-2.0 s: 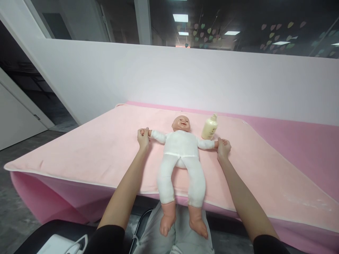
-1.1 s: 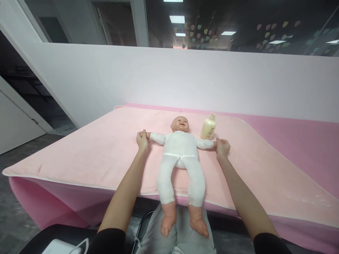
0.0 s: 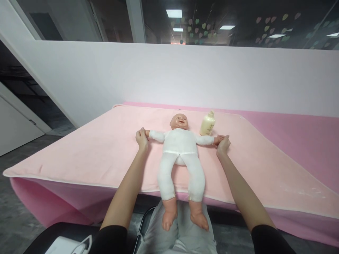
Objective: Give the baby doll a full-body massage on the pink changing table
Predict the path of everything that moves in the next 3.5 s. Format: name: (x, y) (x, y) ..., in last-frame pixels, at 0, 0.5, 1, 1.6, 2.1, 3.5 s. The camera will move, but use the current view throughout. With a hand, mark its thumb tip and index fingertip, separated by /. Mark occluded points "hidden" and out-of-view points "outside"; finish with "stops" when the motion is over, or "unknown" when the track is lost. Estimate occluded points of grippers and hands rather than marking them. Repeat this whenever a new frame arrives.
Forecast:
left hand: (142, 128)/(144, 132) (140, 129)/(145, 131) (144, 128)/(146, 130) (136, 129)/(145, 130) (141, 128)/(147, 131) (132, 134)/(140, 132)
right hand: (227, 135)/(218, 137) (221, 135)/(218, 137) (220, 136)/(218, 136) (221, 136)/(218, 137) (220, 136)/(217, 136) (224, 136)/(223, 136)

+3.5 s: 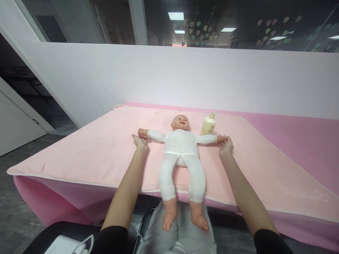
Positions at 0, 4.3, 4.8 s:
right hand: (225, 137)/(224, 137) (175, 116)/(187, 102) (174, 121)/(185, 111)

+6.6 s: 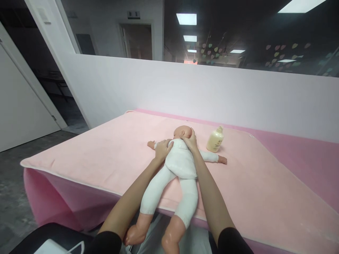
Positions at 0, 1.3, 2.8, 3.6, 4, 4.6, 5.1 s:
left hand: (172, 142)/(172, 142) (168, 141)/(170, 139) (174, 164)/(181, 159) (175, 161)/(179, 159) (178, 152)/(180, 146) (179, 154)/(181, 151) (181, 146)/(183, 145)
right hand: (181, 135)/(191, 128) (190, 164)/(190, 162) (182, 171)/(184, 169) (186, 161)/(186, 156) (186, 161)/(187, 158) (192, 150)/(192, 145) (188, 152)/(187, 148)

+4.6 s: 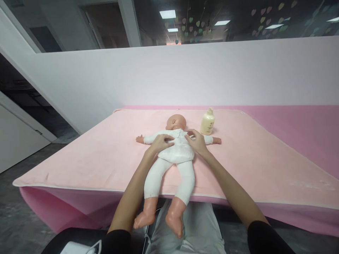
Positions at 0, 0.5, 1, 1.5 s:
left hand: (174, 143)/(175, 140) (174, 135)/(176, 134) stops

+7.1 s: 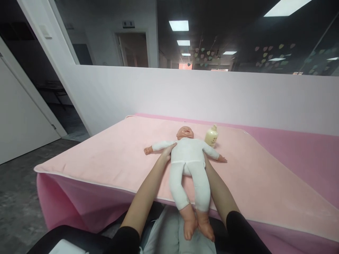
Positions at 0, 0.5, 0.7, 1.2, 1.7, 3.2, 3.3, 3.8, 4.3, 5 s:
left hand: (178, 143)/(178, 144) (167, 141)/(167, 140) (161, 139)/(159, 140) (147, 142)/(140, 141) (161, 140)/(163, 136) (174, 145)/(177, 144) stops

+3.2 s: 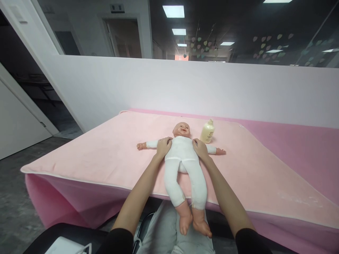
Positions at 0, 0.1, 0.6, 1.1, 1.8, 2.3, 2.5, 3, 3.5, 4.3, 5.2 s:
left hand: (170, 141)/(173, 139) (170, 141)/(173, 139) (170, 141)/(173, 139) (170, 141)/(173, 139) (170, 140)/(173, 139) (173, 129)/(173, 126) (176, 125)/(175, 122) (180, 125)/(180, 122) stops
right hand: (193, 141)/(191, 142) (193, 141)/(191, 142) (194, 141)/(191, 142) (194, 141)/(191, 142) (194, 141)/(191, 142) (189, 126)/(186, 126) (184, 124)/(184, 122) stops

